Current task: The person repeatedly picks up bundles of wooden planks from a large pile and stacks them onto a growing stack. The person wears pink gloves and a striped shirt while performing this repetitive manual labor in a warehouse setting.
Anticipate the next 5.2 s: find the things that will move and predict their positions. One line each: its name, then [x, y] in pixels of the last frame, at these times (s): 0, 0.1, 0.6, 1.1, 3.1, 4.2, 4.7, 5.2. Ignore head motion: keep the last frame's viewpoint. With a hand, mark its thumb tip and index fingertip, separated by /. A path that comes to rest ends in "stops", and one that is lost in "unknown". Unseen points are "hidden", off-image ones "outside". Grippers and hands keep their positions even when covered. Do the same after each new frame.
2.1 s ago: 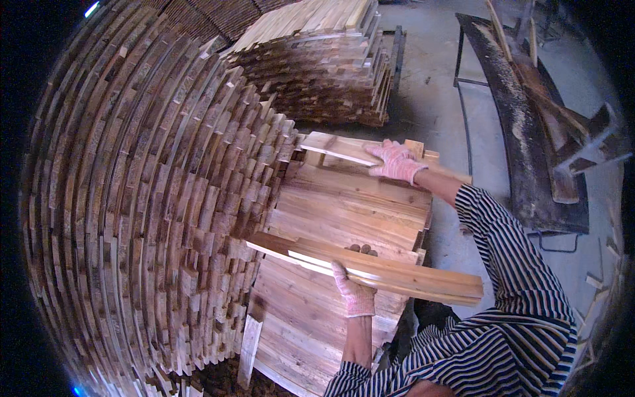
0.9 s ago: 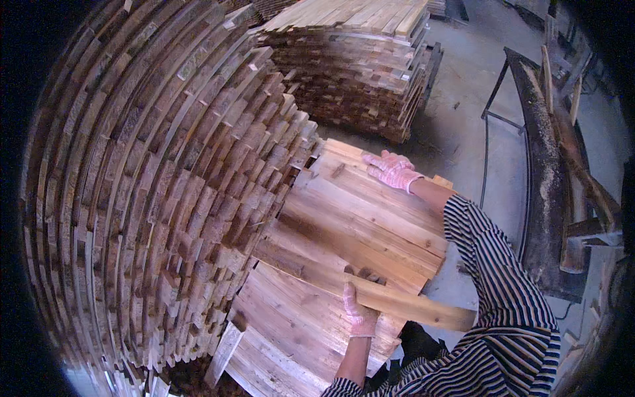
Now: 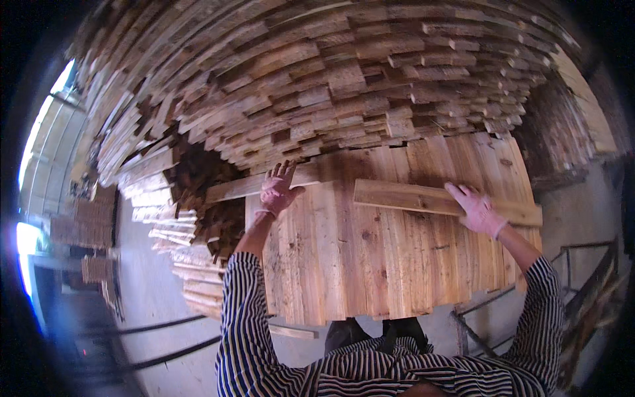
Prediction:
long tan wooden plank: [446, 201] [451, 200] [452, 175] [429, 171] [434, 166] stops
pale wooden plank: [266, 184] [271, 185] [324, 171] [318, 168] [309, 174] stops
tan wooden plank: hidden hidden hidden hidden [286, 284] [472, 265] [466, 262] [465, 270]
knotty wooden plank: hidden hidden hidden hidden hidden [322, 268] [323, 266] [327, 283]
left hand: [305, 191]/[291, 162] [307, 191]/[300, 164] [365, 177]/[362, 154] [333, 180]/[329, 160] [209, 239]/[221, 235] [281, 321]/[267, 287] [300, 297]/[296, 266] [306, 302]/[307, 278]
right hand: [460, 220]/[450, 187] [460, 214]/[445, 186] [451, 176]/[427, 164] [427, 174]/[406, 160] [286, 332]/[295, 284] [478, 275]/[483, 253] [484, 274]/[476, 259] [493, 274]/[484, 254]

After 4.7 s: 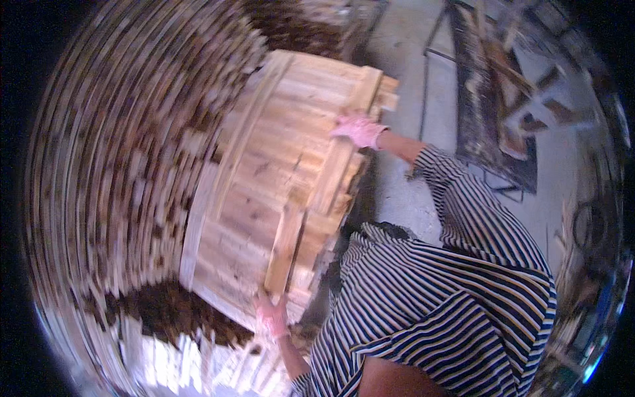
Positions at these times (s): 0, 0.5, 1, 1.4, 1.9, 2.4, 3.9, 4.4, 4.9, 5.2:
tan wooden plank: [345, 144] [351, 150] [347, 160] [350, 148] stops
knotty wooden plank: [282, 263] [296, 267] [299, 257] [307, 250] stops
bundle of wooden planks: hidden hidden [223, 367] [223, 367] [219, 366] [221, 374] [143, 283] [215, 304] [236, 294] [241, 295]
bundle of wooden planks: hidden hidden [208, 361] [208, 361] [206, 366] [213, 364] [157, 222] [244, 207] [271, 177] [270, 184]
left hand: [288, 296]/[261, 283] [292, 294]/[272, 281] [289, 281]/[274, 271] [234, 348]/[237, 353] [225, 358]/[234, 345] [235, 364]/[238, 351] [174, 289]/[166, 272] [215, 277]/[220, 279] [229, 282]/[222, 291] [224, 293]/[219, 293]
right hand: [360, 134]/[342, 134] [365, 125]/[343, 125] [361, 139]/[333, 130] [249, 308]/[224, 297] [229, 346]/[213, 327] [231, 361]/[229, 341] [211, 256]/[190, 264] [272, 223]/[261, 176] [275, 196]/[257, 166] [252, 281]/[241, 255]

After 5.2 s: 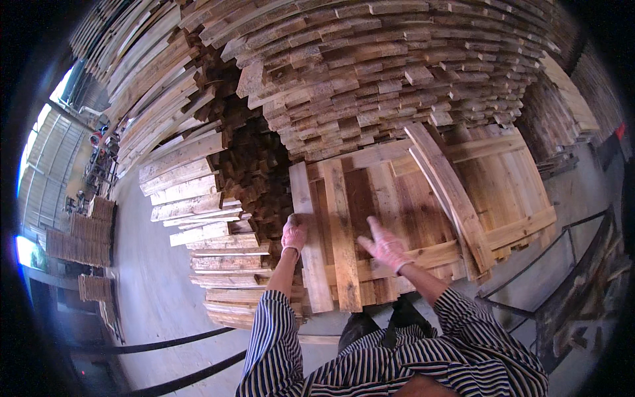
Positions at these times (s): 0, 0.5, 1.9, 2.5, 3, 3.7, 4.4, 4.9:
bundle of wooden planks: [323, 236] [309, 233] [318, 225] stops
bundle of wooden planks: [452, 198] [452, 198] [441, 209] [423, 201] [390, 216] hidden hidden hidden
bundle of wooden planks: hidden hidden hidden hidden [230, 255] [230, 255] [230, 256] [224, 273]
left hand: [309, 219]/[302, 214] [314, 212]/[312, 205] [317, 216]/[320, 210] [309, 217]/[317, 213] [313, 210]/[297, 206] [257, 249]/[269, 256] [258, 266]/[269, 269] [244, 294]/[253, 286]
right hand: [362, 241]/[375, 215] [336, 238]/[346, 215] [423, 207]/[436, 185] [419, 201]/[430, 181] [375, 202]/[389, 180] [271, 256]/[251, 230] [274, 262]/[259, 238] [254, 299]/[261, 271]

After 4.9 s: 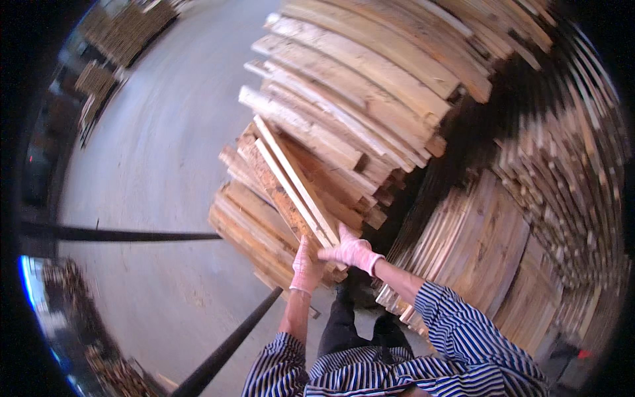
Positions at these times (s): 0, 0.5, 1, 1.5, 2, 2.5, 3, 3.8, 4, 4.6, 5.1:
bundle of wooden planks: [296, 191] [329, 216] [451, 184] [524, 283] [470, 288] [487, 293] [502, 291] [492, 287] [492, 287] hidden hidden
bundle of wooden planks: hidden hidden hidden hidden hidden hidden hidden [311, 190] [295, 189] [345, 239] [461, 255]
left hand: [306, 237]/[318, 232] [312, 217]/[328, 211] [450, 272]/[445, 234] [545, 268]/[539, 254] [510, 257]/[503, 258] [521, 267]/[511, 263] [497, 316]/[512, 281] [356, 217]/[328, 227] [338, 203]/[328, 216] [376, 274]/[365, 266] [341, 169]/[314, 184]
right hand: [322, 258]/[343, 224] [357, 287]/[371, 239] [468, 321]/[519, 259] [513, 323]/[538, 298] [500, 295]/[505, 286] [517, 293]/[526, 286] [522, 306]/[532, 297] [521, 292]/[535, 285] [495, 278]/[513, 258] [349, 253]/[357, 223] [464, 337]/[469, 293]

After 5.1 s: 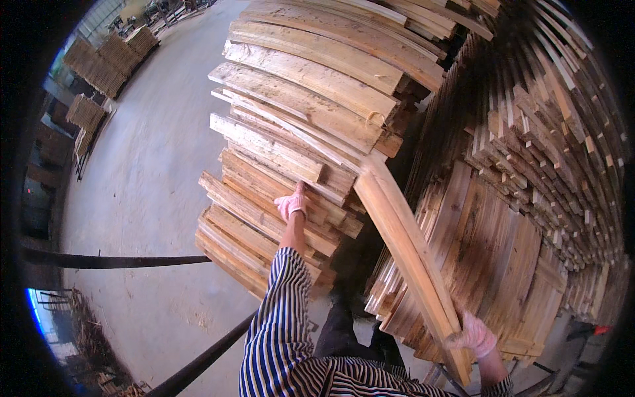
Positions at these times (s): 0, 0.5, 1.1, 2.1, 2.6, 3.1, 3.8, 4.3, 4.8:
bundle of wooden planks: [412, 263] [320, 267] [349, 260] [496, 296] [520, 305] [521, 303] [549, 293] [528, 298] hidden
left hand: [293, 184]/[270, 204] [281, 261]/[289, 258] [342, 282]/[353, 265] [508, 270]/[502, 269] [518, 272]/[514, 276] [524, 273]/[517, 279] [522, 316]/[523, 290] [519, 326]/[529, 288] [323, 224]/[289, 242]
right hand: [439, 347]/[442, 295] [346, 308]/[352, 256] [380, 328]/[390, 251] [515, 300]/[524, 290] [524, 309]/[529, 293] [524, 308]/[526, 293] [537, 309]/[541, 296] [532, 299]/[539, 289] [518, 283]/[533, 265]

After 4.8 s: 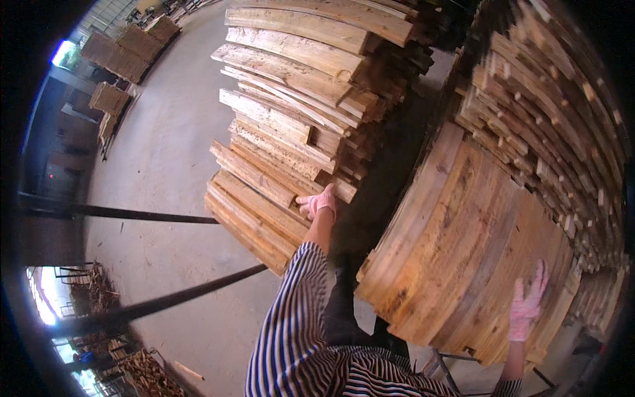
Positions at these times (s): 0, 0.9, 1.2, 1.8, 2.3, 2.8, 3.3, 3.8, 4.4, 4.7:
bundle of wooden planks: [283, 169] [290, 175] [282, 185] [287, 192] [493, 148] [522, 309] [528, 309] [530, 315] [536, 322] [553, 318]
left hand: [331, 185]/[298, 199] [287, 190]/[273, 198] [282, 199]/[278, 204] [254, 173]/[279, 165] [486, 225]/[480, 170] [552, 277]/[544, 273] [555, 285]/[547, 281] [555, 289]/[550, 288] [559, 294]/[552, 303] [568, 296]/[560, 299]
right hand: [523, 279]/[542, 261] [315, 176]/[310, 189] [310, 193]/[305, 200] [311, 232]/[312, 224] [461, 255]/[509, 194] [539, 323]/[552, 309] [544, 313]/[546, 305] [549, 315]/[554, 309] [555, 321]/[560, 314] [555, 325]/[561, 307]

